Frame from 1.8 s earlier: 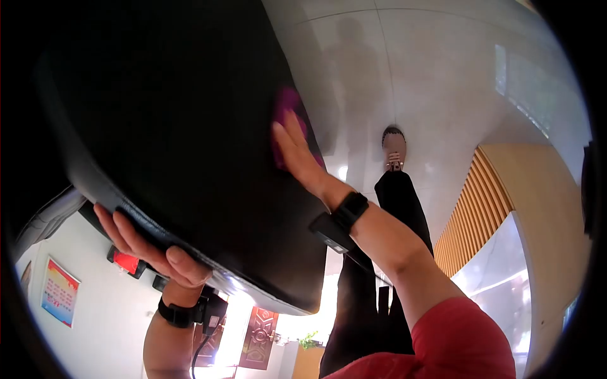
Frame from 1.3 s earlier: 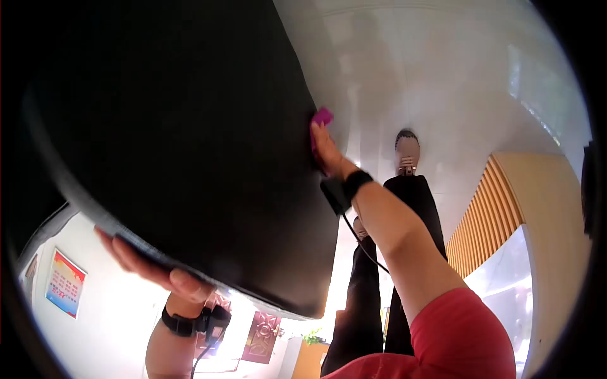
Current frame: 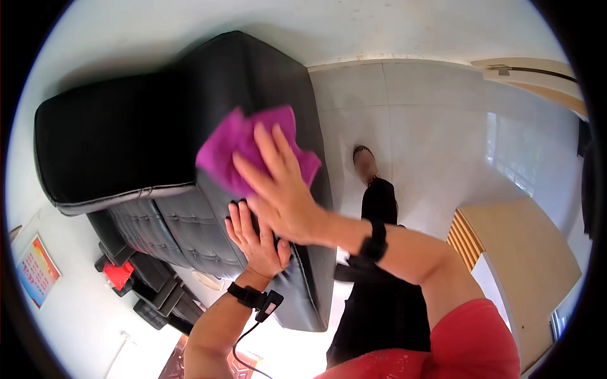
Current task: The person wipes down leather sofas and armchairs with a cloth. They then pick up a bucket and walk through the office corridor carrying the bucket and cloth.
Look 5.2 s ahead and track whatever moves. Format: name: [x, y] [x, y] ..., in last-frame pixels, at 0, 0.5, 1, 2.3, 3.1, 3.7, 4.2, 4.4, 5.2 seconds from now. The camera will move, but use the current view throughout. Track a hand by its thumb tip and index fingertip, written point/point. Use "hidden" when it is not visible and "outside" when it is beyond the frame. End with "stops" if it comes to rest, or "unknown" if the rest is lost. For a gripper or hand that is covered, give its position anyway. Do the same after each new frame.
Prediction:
purple cleaning cloth: [254, 150] [310, 113] [306, 86] [287, 176] [207, 161] [146, 97] [115, 112] [160, 121] [100, 227]
left hand: [283, 238]/[259, 207] [284, 241]/[257, 209] [293, 235]/[272, 211] [287, 236]/[257, 207] [289, 236]/[267, 205] [291, 236]/[276, 212] [293, 236]/[281, 209] [291, 237]/[277, 211] [283, 240]/[256, 212]
right hand: [248, 186]/[243, 141] [305, 108]/[303, 103] [304, 83]/[306, 79] [272, 196]/[280, 156] [215, 196]/[197, 181] [141, 89]/[145, 87] [113, 138]/[117, 104] [154, 127]/[157, 130] [101, 221]/[101, 234]

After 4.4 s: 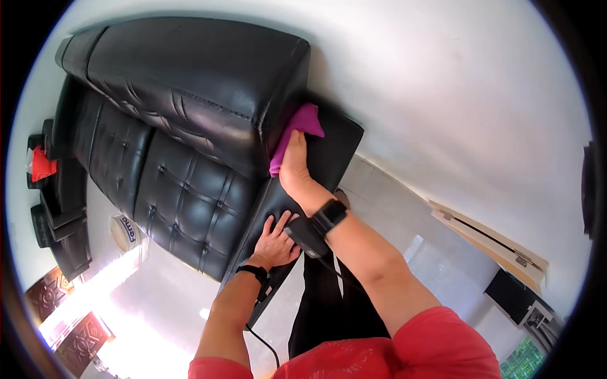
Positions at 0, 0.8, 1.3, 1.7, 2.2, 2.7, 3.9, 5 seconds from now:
purple cleaning cloth: [296, 131] [247, 172] [309, 159] [244, 273] [225, 314] [279, 212] [120, 42] [237, 169]
left hand: [297, 248]/[301, 228] [296, 247]/[299, 222] [274, 345]/[260, 340] [317, 354]/[309, 351] [323, 357]/[319, 355] [290, 341]/[288, 336] [322, 345]/[319, 340] [336, 349]/[335, 344]
right hand: [292, 131]/[283, 129] [252, 169]/[245, 177] [306, 191]/[298, 164] [261, 304]/[241, 292] [244, 324]/[240, 324] [290, 207]/[282, 205] [121, 83]/[118, 40] [217, 155]/[217, 146]

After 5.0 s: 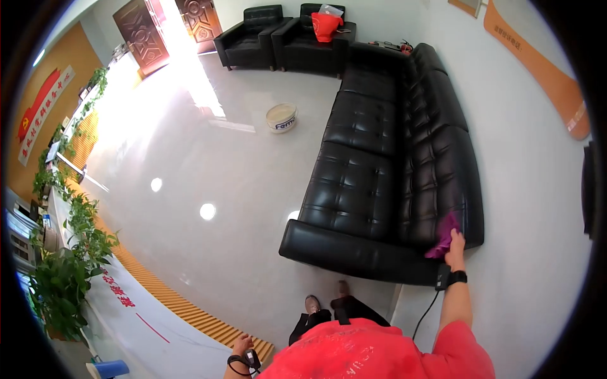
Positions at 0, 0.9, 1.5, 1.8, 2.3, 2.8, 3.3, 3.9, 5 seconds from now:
purple cleaning cloth: [444, 235] [372, 210] [328, 199] [334, 193] [298, 96] [271, 65] [269, 48] [274, 34] [258, 30]
left hand: [250, 337]/[252, 335] [214, 306]/[217, 312] [189, 275]/[191, 279] [182, 247]/[185, 251] [184, 199]/[186, 204] [177, 167]/[179, 171] [185, 117]/[186, 121] [198, 93]/[198, 97] [255, 34]/[259, 32]
right hand: [453, 227]/[450, 225] [384, 207]/[374, 201] [334, 200]/[335, 194] [337, 190]/[338, 185] [301, 94]/[301, 92] [279, 60]/[279, 61] [278, 41]/[276, 42] [282, 27]/[281, 30] [260, 30]/[258, 30]

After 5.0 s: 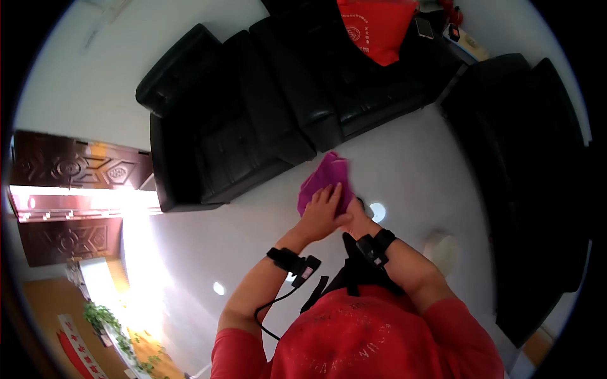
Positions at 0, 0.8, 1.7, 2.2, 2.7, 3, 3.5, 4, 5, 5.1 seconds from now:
purple cleaning cloth: [326, 184] [337, 154] [323, 143] [338, 155] [312, 139] [319, 161] [280, 156] [301, 156] [282, 171] [302, 169]
left hand: [344, 213]/[339, 189] [314, 104]/[324, 90] [325, 111]/[333, 96] [322, 109]/[330, 92] [324, 110]/[334, 95] [323, 110]/[332, 92] stops
right hand: [340, 184]/[325, 185] [336, 147]/[333, 147] [311, 135]/[324, 135] [339, 147]/[344, 150] [303, 138]/[321, 142] [310, 161]/[314, 160] [267, 152]/[285, 152] [288, 152]/[300, 154] [286, 167]/[282, 167] [307, 165]/[303, 162]

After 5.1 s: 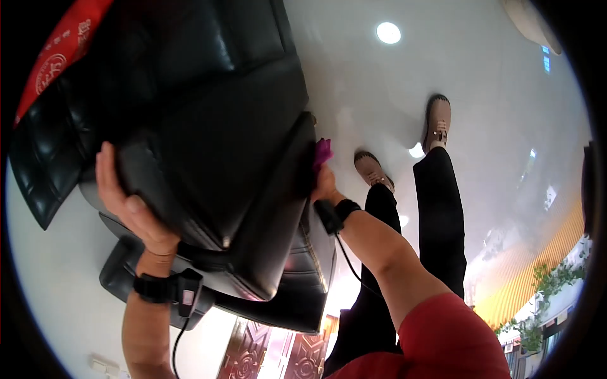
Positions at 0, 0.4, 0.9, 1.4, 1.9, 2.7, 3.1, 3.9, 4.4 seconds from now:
purple cleaning cloth: [322, 157] [254, 156] [227, 18] hidden outside hidden outside outside hidden
left hand: [132, 201]/[107, 146] [133, 193]/[111, 146] [129, 193]/[113, 148] [137, 195]/[119, 149] [142, 202]/[126, 155] unknown
right hand: [317, 149]/[308, 148] [231, 201]/[246, 151] [212, 43]/[242, 9] unknown

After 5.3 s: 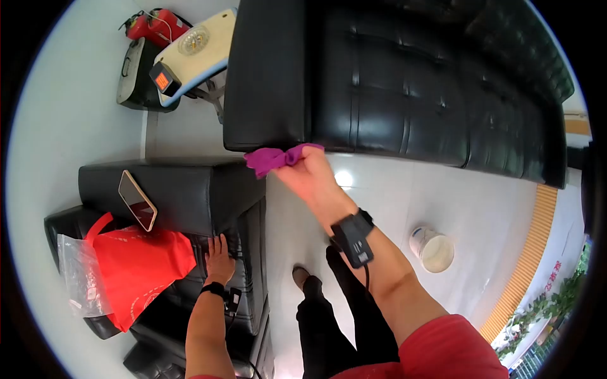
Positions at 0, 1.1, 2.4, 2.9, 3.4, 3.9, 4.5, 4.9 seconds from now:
purple cleaning cloth: [278, 158] [249, 93] [347, 18] [342, 47] [428, 49] [382, 26] [393, 101] [471, 135]
left hand: [233, 261]/[220, 235] [237, 266]/[225, 244] [276, 60]/[259, 39] [278, 57]/[256, 41] [280, 55]/[258, 40] [283, 54]/[259, 39] [278, 69]/[259, 39] [280, 64]/[257, 37]
right hand: [290, 150]/[276, 136] [239, 126]/[229, 97] [336, 21]/[348, 8] [345, 59]/[339, 38] [422, 50]/[435, 42] [382, 31]/[383, 16] [404, 118]/[388, 95] [473, 136]/[470, 135]

